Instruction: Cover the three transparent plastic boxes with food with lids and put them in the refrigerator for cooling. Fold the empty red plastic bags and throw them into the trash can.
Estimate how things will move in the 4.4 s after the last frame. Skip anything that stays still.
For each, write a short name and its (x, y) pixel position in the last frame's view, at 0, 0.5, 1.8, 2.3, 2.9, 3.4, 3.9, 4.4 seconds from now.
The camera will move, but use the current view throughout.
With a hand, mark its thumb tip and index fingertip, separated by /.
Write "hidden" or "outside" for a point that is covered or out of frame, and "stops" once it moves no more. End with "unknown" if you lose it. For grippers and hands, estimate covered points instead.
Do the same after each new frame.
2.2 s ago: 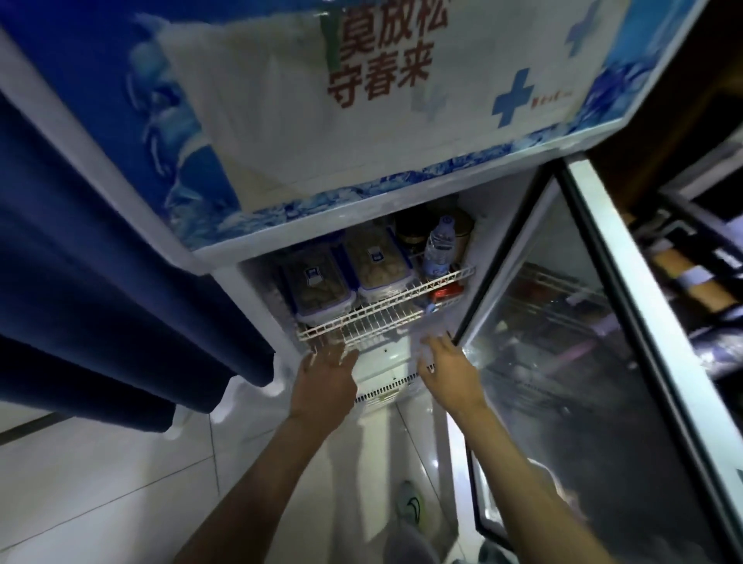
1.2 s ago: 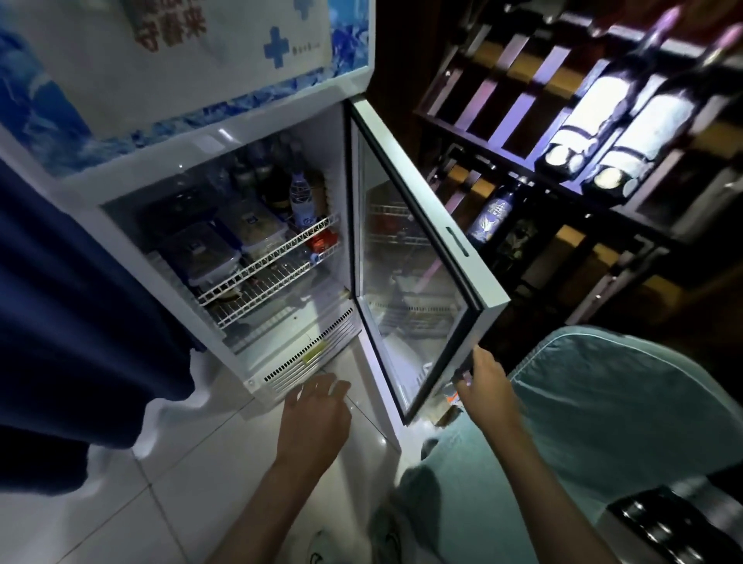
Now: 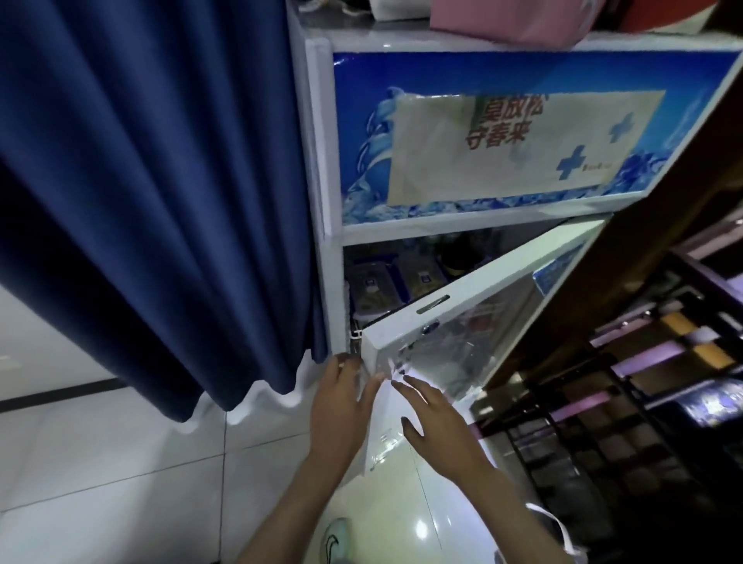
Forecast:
glass refrigerator door: (467, 331) (452, 308) (362, 366) hidden hidden hidden hidden hidden
left hand: (379, 372)/(363, 359) (344, 298)/(311, 273) outside outside unknown
right hand: (404, 418)/(395, 380) (365, 358)/(365, 313) (216, 546)/(197, 545) outside unknown

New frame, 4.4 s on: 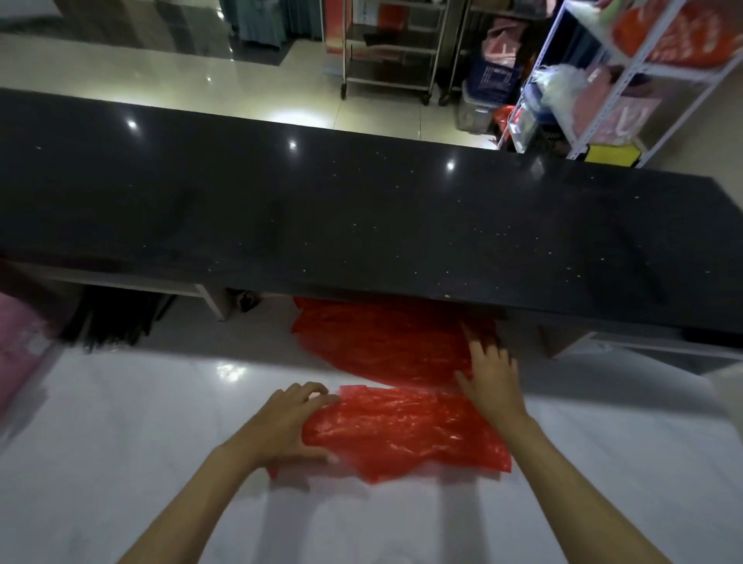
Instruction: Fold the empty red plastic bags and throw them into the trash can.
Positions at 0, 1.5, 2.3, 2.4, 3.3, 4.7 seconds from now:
red plastic bag: (395, 431) (382, 461) (389, 487) (389, 487) (369, 525) (371, 500)
red plastic bag: (395, 343) (395, 343) (379, 355) (371, 379) (379, 469) (367, 466)
left hand: (339, 454)/(340, 400) (377, 461)/(380, 424) (411, 436)/(421, 385) (413, 439)/(429, 357) (382, 556)/(381, 439) (396, 473)/(397, 461)
right hand: (460, 375)/(469, 331) (441, 412)/(442, 403) (473, 388)/(462, 368) (467, 385)/(462, 375) (447, 521)/(450, 424) (426, 511)/(414, 444)

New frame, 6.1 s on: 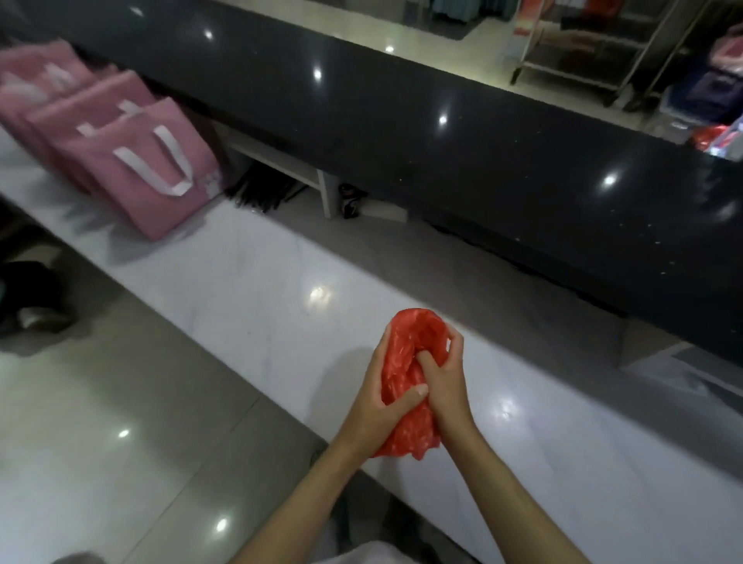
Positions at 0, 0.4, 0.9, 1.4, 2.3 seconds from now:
red plastic bag: (409, 390) (287, 449) outside outside outside
red plastic bag: (411, 378) (283, 438) outside outside outside
left hand: (427, 382)/(400, 327) (305, 478)/(255, 409) outside outside outside
right hand: (420, 348)/(431, 323) (283, 408)/(283, 364) outside outside outside

